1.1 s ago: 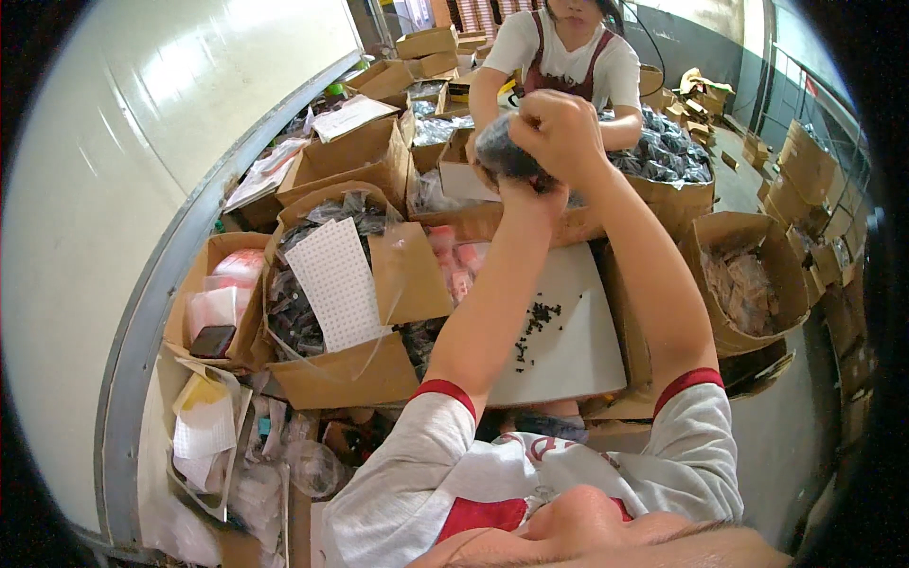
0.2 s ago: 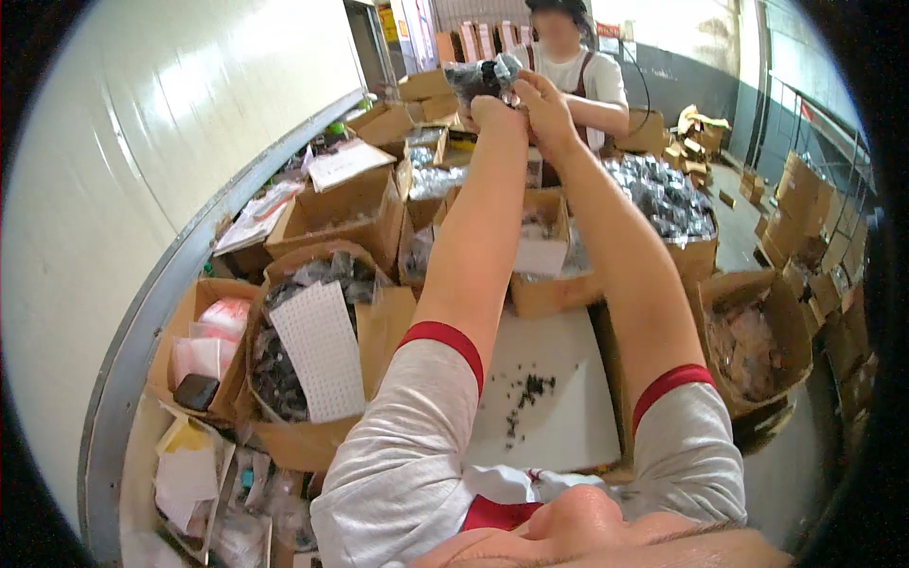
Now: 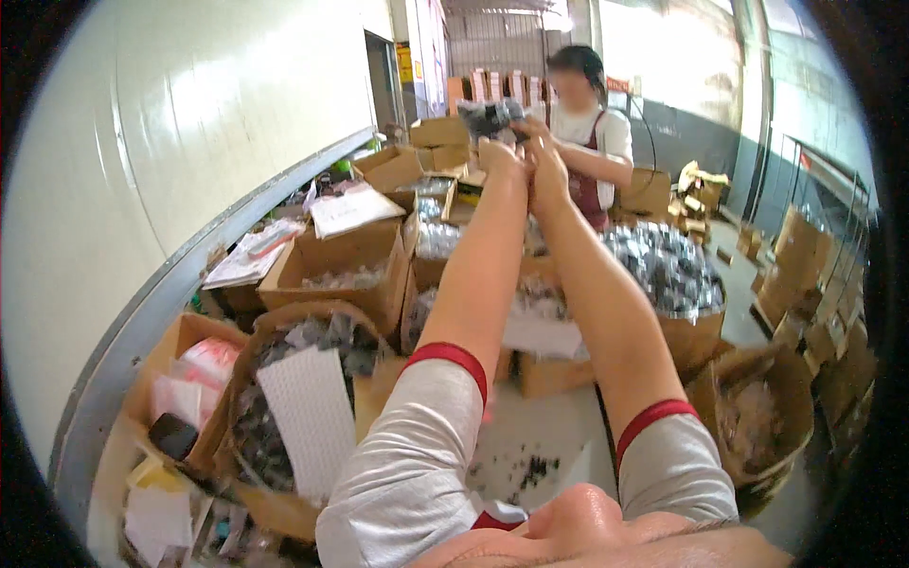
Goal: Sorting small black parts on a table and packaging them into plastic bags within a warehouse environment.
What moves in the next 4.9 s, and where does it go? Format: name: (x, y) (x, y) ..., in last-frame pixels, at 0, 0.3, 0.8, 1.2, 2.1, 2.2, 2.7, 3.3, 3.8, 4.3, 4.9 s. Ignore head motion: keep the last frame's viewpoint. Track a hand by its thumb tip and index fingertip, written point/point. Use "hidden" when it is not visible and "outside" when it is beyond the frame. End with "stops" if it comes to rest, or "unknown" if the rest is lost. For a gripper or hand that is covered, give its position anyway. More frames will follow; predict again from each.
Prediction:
small black parts: (511, 178) (500, 155) (493, 172) (485, 170) (511, 492) (511, 481) (503, 467) (513, 459) (477, 447) (502, 437) (506, 441)
stack of pink zip bags: (465, 435) (465, 435) (465, 435) (465, 435) (465, 435) (465, 435) (465, 435) (473, 422) (463, 413) (449, 406) (449, 406)
left hand: (487, 134)/(497, 130) (483, 150)/(496, 148) (476, 168)/(487, 163) (471, 158)/(478, 152) (481, 449)/(483, 447) (494, 452)/(490, 447) (501, 499)/(466, 456) (512, 473)/(490, 426) (459, 435)/(451, 417) (501, 483)/(472, 446) (511, 470)/(476, 422)
right hand: (542, 139)/(534, 135) (556, 179)/(544, 180) (572, 183)/(562, 183) (658, 263)/(642, 259) (500, 516)/(521, 453) (499, 513)/(521, 450) (502, 483)/(520, 429) (509, 467)/(531, 424) (473, 456)/(478, 428) (504, 429)/(503, 422) (517, 422)/(512, 411)

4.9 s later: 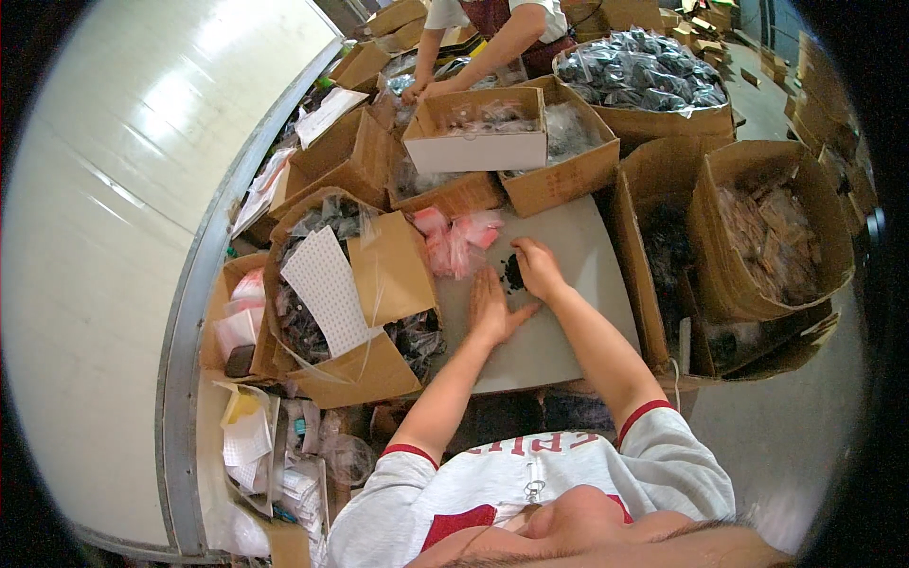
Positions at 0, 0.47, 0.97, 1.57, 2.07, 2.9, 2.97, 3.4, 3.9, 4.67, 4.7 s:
small black parts: (513, 273) (545, 254) (543, 247) stops
small clear zip bag: hidden hidden (478, 239) (480, 255) (479, 311) (488, 294) (489, 294) (495, 300) (501, 296) (490, 295) (490, 295)
left hand: (530, 303)/(484, 262) (559, 276)/(533, 233) (540, 249)/(522, 222) (476, 273)/(462, 263) (484, 310)/(494, 310) (494, 296)/(504, 302) (496, 296)/(507, 301) (494, 297)/(509, 306) (497, 297)/(511, 308) (489, 308)/(491, 314) (489, 308)/(490, 314)
right hand: (519, 252)/(513, 242) (548, 223)/(544, 219) (559, 214)/(560, 212) (509, 253)/(509, 231) (491, 299)/(475, 278) (505, 294)/(499, 288) (505, 294)/(500, 288) (510, 302)/(509, 296) (517, 300)/(516, 290) (502, 302)/(498, 291) (501, 306)/(497, 295)

